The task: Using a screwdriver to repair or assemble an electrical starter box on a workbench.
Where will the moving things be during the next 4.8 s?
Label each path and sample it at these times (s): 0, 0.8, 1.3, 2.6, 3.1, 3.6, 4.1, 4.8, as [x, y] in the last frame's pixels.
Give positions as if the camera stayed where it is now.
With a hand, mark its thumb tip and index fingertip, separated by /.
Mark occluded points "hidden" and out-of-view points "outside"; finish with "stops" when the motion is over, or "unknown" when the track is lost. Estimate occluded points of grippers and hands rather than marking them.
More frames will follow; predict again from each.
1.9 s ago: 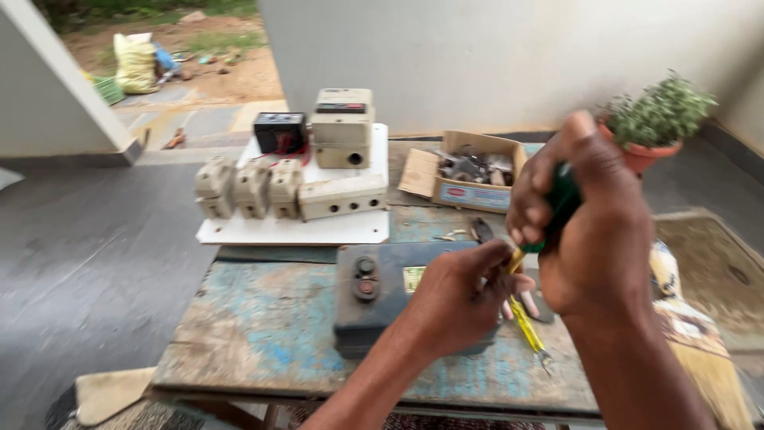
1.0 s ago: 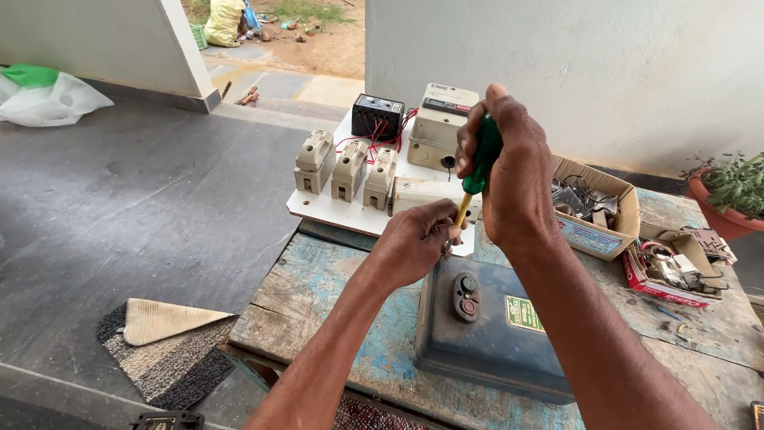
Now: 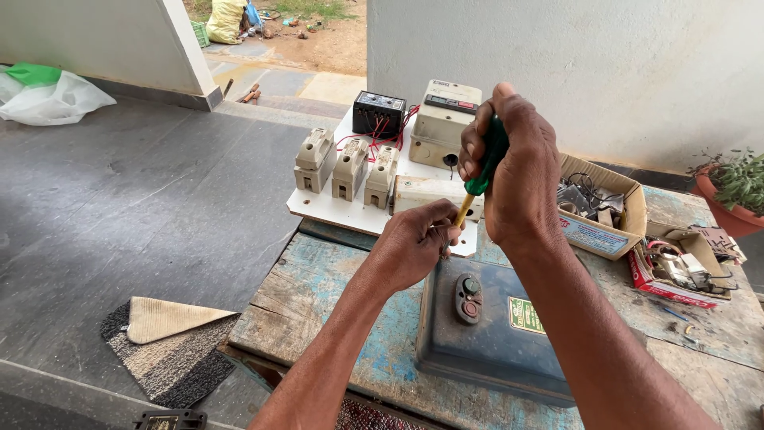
left hand: [453, 227]/[460, 224] [458, 229]/[455, 230] [458, 230]/[449, 236] [466, 211]/[478, 216] [472, 218]/[471, 230] [467, 219]/[467, 231] [469, 224]/[469, 235] [470, 226]/[468, 236]
right hand: [512, 91]/[485, 131] [493, 98]/[470, 140] [494, 86]/[469, 125] [507, 89]/[480, 134] [512, 79]/[496, 147] [522, 77]/[487, 138] [525, 79]/[484, 124] [525, 79]/[490, 117]

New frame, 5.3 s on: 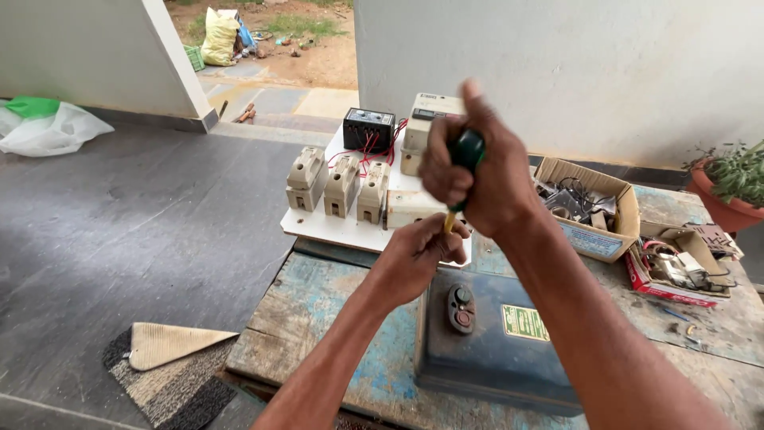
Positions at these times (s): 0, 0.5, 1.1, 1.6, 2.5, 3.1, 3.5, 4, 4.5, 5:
green-handled screwdriver: [456, 201] [455, 193] [447, 184] [488, 200] [605, 348] [597, 290] [575, 324] [569, 334] [583, 345] [562, 341]
blue starter box cover: [505, 331] [505, 331] [505, 331] [505, 331] [520, 343] [457, 284] [346, 295] [329, 308] [349, 316] [330, 333]
black starter box base: hidden hidden hidden hidden [582, 418] [582, 418] [511, 368] [498, 362] [504, 363] [507, 361]
left hand: [455, 233]/[456, 242] [452, 227]/[453, 238] [448, 230]/[448, 232] [471, 252]/[464, 250] [497, 407]/[528, 296] [462, 356]/[464, 237] [359, 348]/[334, 255] [354, 355]/[313, 277] [372, 368]/[334, 279] [416, 351]/[403, 303]
right hand: [474, 87]/[465, 167] [480, 89]/[440, 130] [423, 145]/[429, 168] [479, 212]/[468, 183] outside/[577, 291] [583, 301]/[574, 265] [541, 327]/[553, 311] [533, 335]/[549, 318] [541, 358]/[570, 325] [529, 366]/[553, 320]

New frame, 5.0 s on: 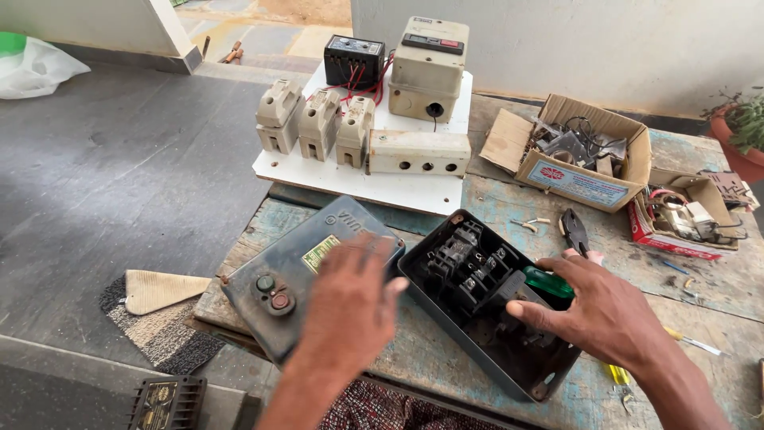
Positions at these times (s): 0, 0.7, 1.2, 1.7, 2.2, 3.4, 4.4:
green-handled screwdriver: [554, 285] [554, 299] [564, 308] [555, 307] [611, 276] [587, 242] [588, 256]
black starter box base: [492, 305] [509, 310] [508, 315] [504, 316] [499, 318] [498, 330] [498, 330]
left hand: [398, 296]/[385, 246] [475, 310]/[455, 229] [462, 308]/[459, 231] [465, 311]/[477, 241] [480, 285]/[500, 267] [547, 314]/[537, 293] [544, 310]/[531, 303]
right hand: [516, 310]/[546, 265] [513, 335]/[562, 302] [533, 313]/[545, 308] [525, 310]/[533, 292] [700, 220]/[600, 251] [732, 158]/[592, 223] [697, 157]/[624, 220]

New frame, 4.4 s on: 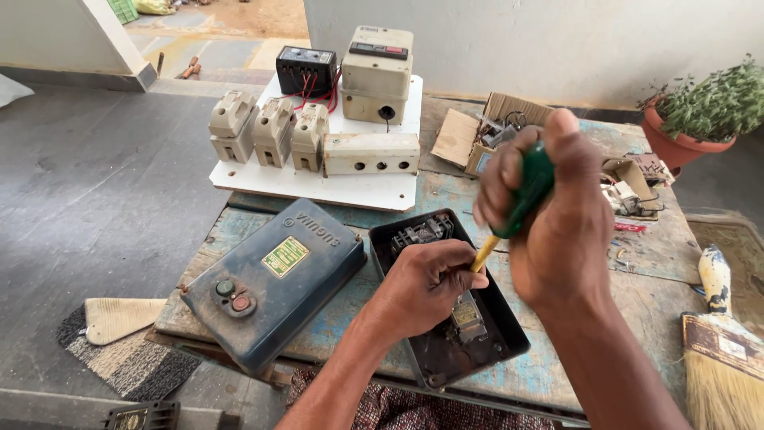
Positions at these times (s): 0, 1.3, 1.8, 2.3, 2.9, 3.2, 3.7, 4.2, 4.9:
green-handled screwdriver: [509, 223] [515, 219] [518, 220] [513, 221] [519, 221] [511, 216] [520, 225] [508, 225] [467, 210]
left hand: [486, 279]/[475, 274] [500, 266]/[499, 258] [495, 259]/[505, 260] [502, 253]/[507, 252] [507, 255]/[502, 254] [503, 250]/[493, 251] [503, 262]/[497, 252] [488, 264]/[492, 261] [480, 255]/[480, 257]
right hand: [563, 127]/[521, 185] [619, 117]/[507, 190] [601, 129]/[509, 176] [628, 121]/[523, 173] [603, 109]/[552, 146] [598, 125]/[523, 162] [598, 117]/[534, 191] [620, 124]/[517, 177] [446, 315]/[479, 280]

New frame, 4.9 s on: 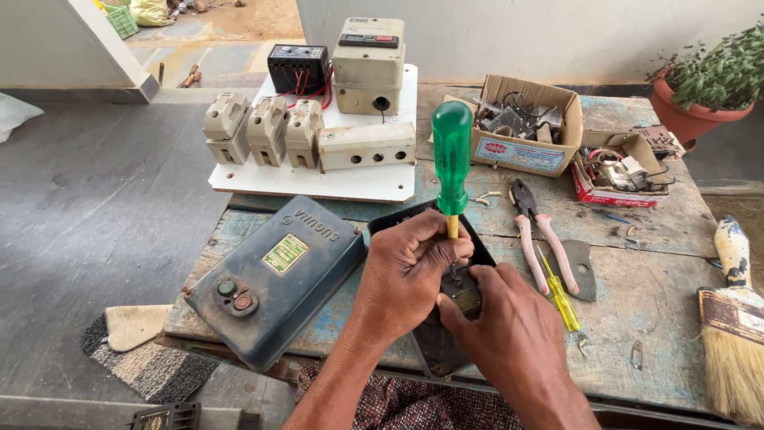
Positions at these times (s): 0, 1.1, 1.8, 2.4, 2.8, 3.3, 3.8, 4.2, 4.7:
green-handled screwdriver: [452, 198] [518, 168] [586, 216] [581, 224] [581, 217] [520, 213] [496, 213] [491, 226] [495, 265]
dark contactor coil housing: [461, 294] [578, 250] [633, 261] [629, 264] [633, 264] [646, 301] stops
left hand: [468, 244]/[469, 245] [535, 218]/[538, 221] [591, 253]/[598, 251] [585, 262]/[592, 260] [579, 257]/[584, 257] [505, 259]/[518, 246] [480, 264]/[490, 264] [486, 280]/[492, 271] [483, 299]/[480, 294]
right hand: [442, 306]/[475, 269] [551, 265]/[588, 246] [617, 270]/[654, 261] [604, 278]/[646, 261] [613, 265]/[631, 237] [509, 227]/[507, 186] [474, 208]/[468, 179] [475, 208]/[465, 196] [532, 221]/[489, 247]

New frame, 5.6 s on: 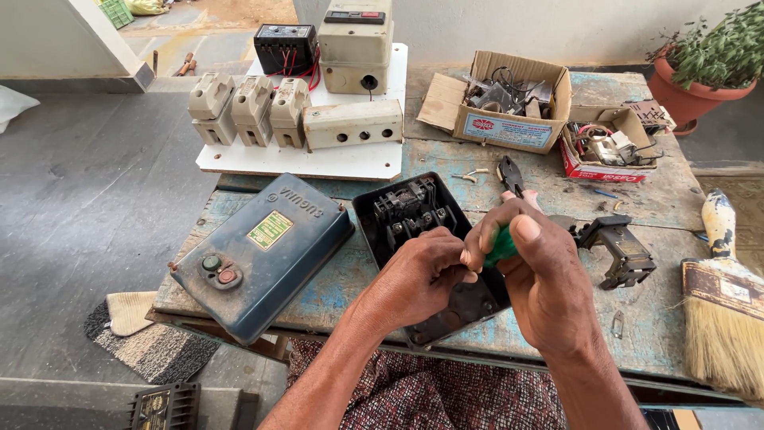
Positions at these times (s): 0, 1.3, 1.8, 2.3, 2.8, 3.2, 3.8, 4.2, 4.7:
green-handled screwdriver: [497, 248] [509, 246] [510, 242] [502, 246] [500, 248] [513, 240] [502, 243] [518, 230] [512, 234]
left hand: [467, 275]/[476, 270] [470, 276]/[473, 262] [476, 278]/[475, 258] [476, 274]/[479, 255] [467, 268]/[481, 256] [467, 270]/[480, 262] [458, 258]/[475, 252] [443, 238]/[464, 225] [409, 221]/[426, 209]
right hand: [531, 221]/[485, 249] [526, 201]/[508, 258] [552, 192]/[513, 249] [547, 184]/[513, 221] [578, 182]/[521, 219] [548, 199]/[519, 233] [550, 187]/[504, 242] [552, 175]/[528, 248] [541, 178]/[516, 247]

